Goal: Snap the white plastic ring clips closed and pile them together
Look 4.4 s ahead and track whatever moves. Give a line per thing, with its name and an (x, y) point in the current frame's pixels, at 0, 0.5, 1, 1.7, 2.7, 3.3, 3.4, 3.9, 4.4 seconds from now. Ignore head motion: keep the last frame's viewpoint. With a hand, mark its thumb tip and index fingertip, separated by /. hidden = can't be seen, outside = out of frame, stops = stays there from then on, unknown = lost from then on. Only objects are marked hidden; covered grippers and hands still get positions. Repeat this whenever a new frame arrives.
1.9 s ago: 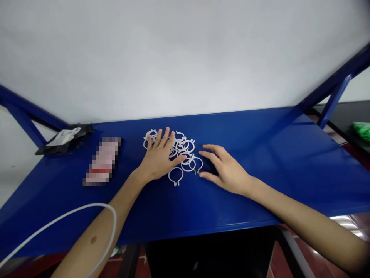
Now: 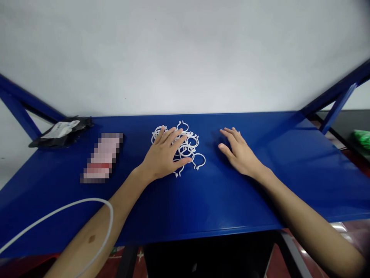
white plastic ring clip: (199, 161) (198, 160) (206, 164) (204, 162) (230, 138) (237, 140) stops
white plastic ring clip: hidden hidden hidden hidden (191, 161) (201, 164) (205, 165) (204, 158) (207, 164)
left hand: (190, 157)/(188, 137) (187, 156)/(194, 153) (193, 165)/(197, 158) (200, 164)/(203, 161) (195, 163)/(190, 158) (203, 172)/(201, 173) (204, 175)/(203, 173) (197, 163)/(197, 157) (192, 157)/(188, 158)
right hand: (218, 145)/(219, 131) (204, 170)/(198, 163) (208, 166)/(206, 165) (207, 167)/(205, 161) (225, 141)/(227, 142) (203, 162)/(206, 167) (205, 161)/(206, 165) (208, 161)/(209, 163) (208, 160)/(208, 164)

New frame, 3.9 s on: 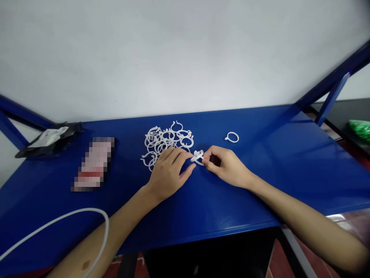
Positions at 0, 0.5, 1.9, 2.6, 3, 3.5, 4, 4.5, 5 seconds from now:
white plastic ring clip: (198, 158) (202, 164) (198, 176) (227, 137) stops
white plastic ring clip: hidden hidden (183, 152) (184, 154) (195, 157) (198, 162) (197, 170) (203, 160) (219, 135)
left hand: (193, 163)/(192, 157) (187, 158)/(183, 159) (195, 170)/(196, 177) (186, 158)/(185, 159) (191, 164)/(193, 166) (196, 167)/(195, 160) (195, 165)/(195, 169) (194, 163)/(193, 157) (187, 158)/(184, 155)
right hand: (204, 161)/(205, 163) (204, 160)/(204, 164) (203, 178)/(201, 181) (222, 139)/(225, 138) (202, 160)/(200, 152) (206, 159)/(204, 155) (204, 170)/(203, 169) (206, 157)/(205, 158) (223, 135)/(228, 127)

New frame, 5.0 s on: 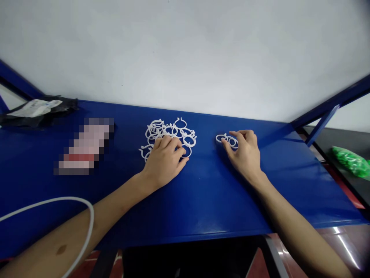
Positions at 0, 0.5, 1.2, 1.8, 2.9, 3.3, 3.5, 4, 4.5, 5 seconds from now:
white plastic ring clip: (185, 152) (194, 164) (199, 162) (200, 164) (228, 138) stops
white plastic ring clip: hidden hidden hidden hidden (187, 146) (190, 151) (193, 155) (215, 173) (202, 178) (207, 170)
left hand: (187, 156)/(184, 153) (198, 169)/(193, 173) (196, 162)/(193, 161) (196, 162)/(197, 161) (185, 155)/(190, 149) (188, 157)/(191, 157) (193, 162)/(195, 162) (209, 191)/(218, 189) (189, 187)/(196, 183) (197, 177)/(200, 171)
right hand: (225, 140)/(230, 132) (201, 167)/(197, 160) (205, 162)/(203, 160) (205, 166)/(201, 163) (223, 142)/(225, 139) (208, 156)/(207, 151) (204, 162)/(199, 152) (218, 181)/(217, 181) (205, 179)/(202, 174) (207, 175)/(204, 172)

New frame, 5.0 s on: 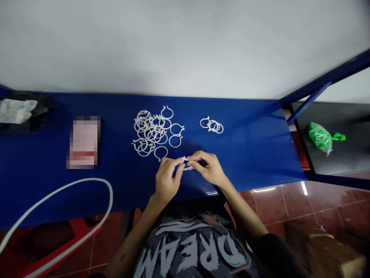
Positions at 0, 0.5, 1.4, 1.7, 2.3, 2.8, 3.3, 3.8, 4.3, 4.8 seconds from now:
white plastic ring clip: (186, 164) (187, 158) (187, 156) (188, 151) (205, 139) (217, 131) stops
white plastic ring clip: (175, 141) (175, 141) (175, 141) (177, 143) (181, 147) (188, 153) (190, 157) (187, 162) (217, 133) (225, 138)
white plastic ring clip: (176, 129) (176, 129) (176, 129) (176, 129) (176, 129) (176, 129) (176, 129) (176, 129) (176, 130) (179, 141)
left hand: (182, 164)/(184, 160) (184, 156)/(186, 156) (185, 153)/(186, 157) (185, 151)/(186, 149) (183, 152)/(181, 154) (186, 158)/(187, 155) (186, 157)/(189, 156) (186, 159)/(185, 164) (180, 148)/(181, 136) (181, 148)/(180, 147)
right hand: (188, 164)/(187, 161) (190, 160)/(190, 159) (190, 158)/(188, 160) (190, 154)/(190, 154) (200, 142)/(200, 140) (192, 154)/(192, 152) (192, 159)/(191, 157) (191, 165)/(189, 166) (212, 133)/(214, 132) (202, 143)/(203, 138)

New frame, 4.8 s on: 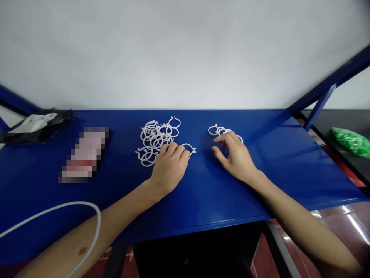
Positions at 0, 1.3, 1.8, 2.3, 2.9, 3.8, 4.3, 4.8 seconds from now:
white plastic ring clip: (187, 150) (198, 165) (228, 134) hidden hidden hidden hidden hidden
white plastic ring clip: (175, 123) (175, 123) (176, 122) (197, 132) (200, 156) (200, 167) (224, 135) (222, 136)
left hand: (190, 156)/(189, 156) (195, 163)/(199, 164) (189, 136)/(183, 131) (200, 139)/(197, 141) (193, 158)/(195, 151) (197, 165)/(200, 172) (174, 143)/(170, 136) (169, 141)/(170, 140)
right hand: (214, 147)/(214, 142) (207, 170)/(202, 171) (228, 134)/(229, 134) (213, 146)/(213, 141) (206, 160)/(205, 160) (206, 169)/(203, 174) (224, 137)/(222, 137) (221, 142)/(219, 138)

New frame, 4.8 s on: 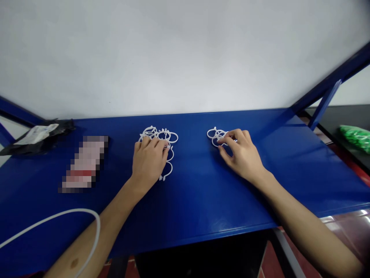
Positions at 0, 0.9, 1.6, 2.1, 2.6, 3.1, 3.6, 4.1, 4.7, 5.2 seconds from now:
white plastic ring clip: hidden (167, 145) (191, 171) (196, 169) (211, 152) (240, 137) (239, 139) (239, 139) (239, 139) hidden
white plastic ring clip: hidden hidden (190, 177) (190, 177) (190, 177) (190, 167) (198, 168) (197, 173) (198, 179) (238, 131)
white plastic ring clip: hidden hidden hidden hidden hidden hidden hidden (162, 171) (162, 171) (173, 165)
left hand: (168, 147)/(169, 146) (169, 145)/(169, 147) (190, 162)/(192, 166) (193, 165)/(195, 168) (192, 167)/(195, 159) (186, 161)/(187, 162) (193, 166)/(194, 168) (192, 171)/(194, 178) (193, 176)/(194, 184) (184, 161)/(179, 155)
right hand: (221, 146)/(218, 142) (201, 170)/(198, 166) (199, 168)/(196, 167) (201, 170)/(198, 171) (216, 150)/(212, 149) (236, 131)/(236, 128) (202, 168)/(199, 167) (203, 177)/(198, 179) (204, 177)/(199, 176) (237, 132)/(232, 129)

